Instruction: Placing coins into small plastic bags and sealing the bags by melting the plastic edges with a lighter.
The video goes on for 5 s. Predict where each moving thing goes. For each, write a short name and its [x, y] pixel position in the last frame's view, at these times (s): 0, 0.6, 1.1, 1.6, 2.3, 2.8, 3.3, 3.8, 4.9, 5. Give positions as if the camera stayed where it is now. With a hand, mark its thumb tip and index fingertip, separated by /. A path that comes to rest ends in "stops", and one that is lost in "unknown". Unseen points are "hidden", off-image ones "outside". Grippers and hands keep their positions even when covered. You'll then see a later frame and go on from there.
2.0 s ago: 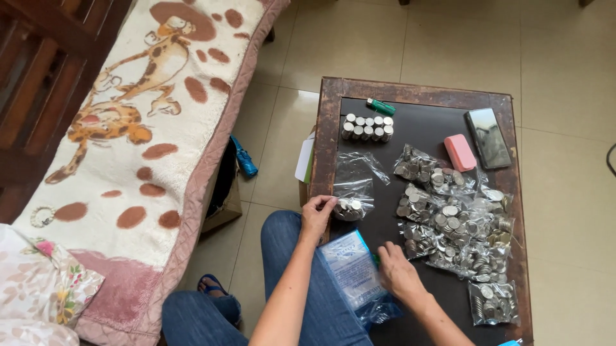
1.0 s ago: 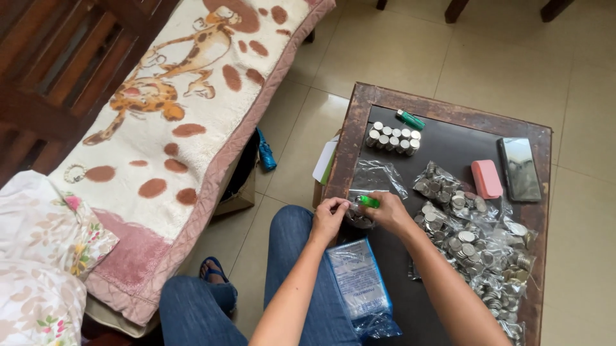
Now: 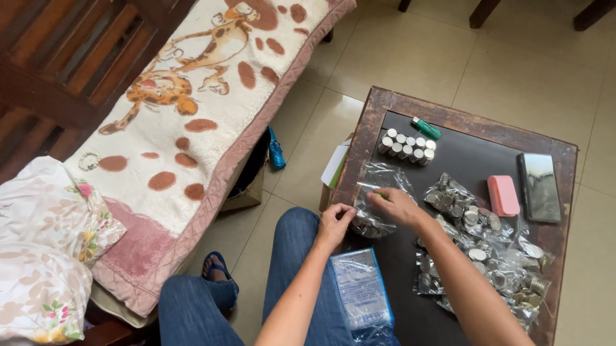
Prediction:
bright green lighter: [381, 196] [371, 200] [369, 200] [374, 203] [382, 207] [388, 210] [368, 207] [386, 199] [398, 225] [399, 225]
right hand: [366, 195]/[373, 208] [366, 197]/[368, 197] [362, 200]/[366, 196] [365, 205]/[370, 200] [371, 209]/[376, 204] [376, 213]/[382, 208] [360, 217]/[365, 213] [375, 202]/[381, 205] [383, 232]/[381, 228] [384, 231]/[381, 226]

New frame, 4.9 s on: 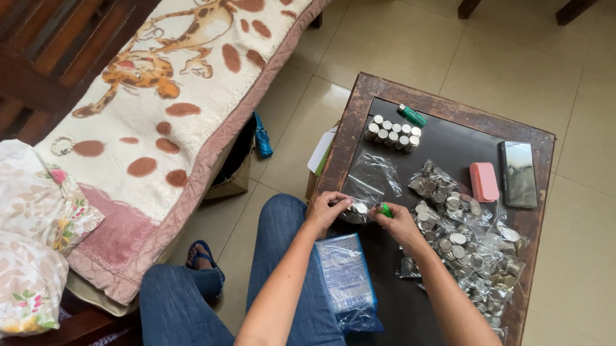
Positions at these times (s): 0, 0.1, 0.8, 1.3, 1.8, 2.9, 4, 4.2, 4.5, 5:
bright green lighter: [385, 210] [386, 209] [380, 197] [372, 197] [372, 197] [382, 204] [387, 207] [383, 205] [380, 204] [388, 210]
right hand: [370, 216]/[368, 212] [370, 215]/[368, 211] [374, 190]/[380, 202] [368, 192]/[371, 191] [365, 195]/[370, 192] [376, 202]/[379, 196] [382, 204]/[386, 199] [375, 202]/[380, 196] [373, 201]/[378, 195] [384, 207]/[390, 200]

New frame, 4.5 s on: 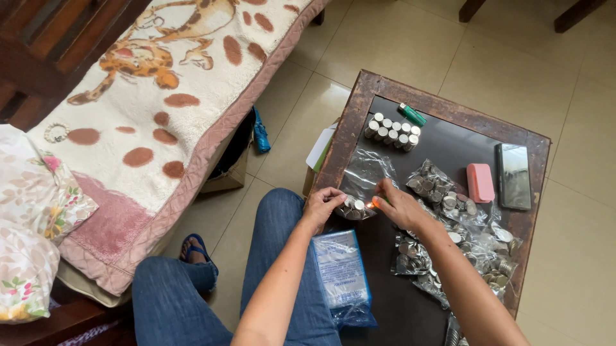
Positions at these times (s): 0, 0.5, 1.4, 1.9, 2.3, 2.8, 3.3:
bright green lighter: [380, 200] [388, 206] [377, 203] [370, 196] [388, 258] [382, 281] [382, 281]
left hand: [347, 195]/[346, 193] [347, 195]/[347, 193] [346, 195]/[345, 192] [346, 193]/[346, 188] [340, 188]/[347, 195] [348, 186]/[357, 180] [356, 222]/[344, 176]
right hand: [372, 198]/[377, 192] [382, 204]/[388, 198] [365, 209]/[367, 201] [359, 205]/[365, 201] [383, 265]/[388, 262] [386, 249]/[386, 241] [380, 186]/[381, 185]

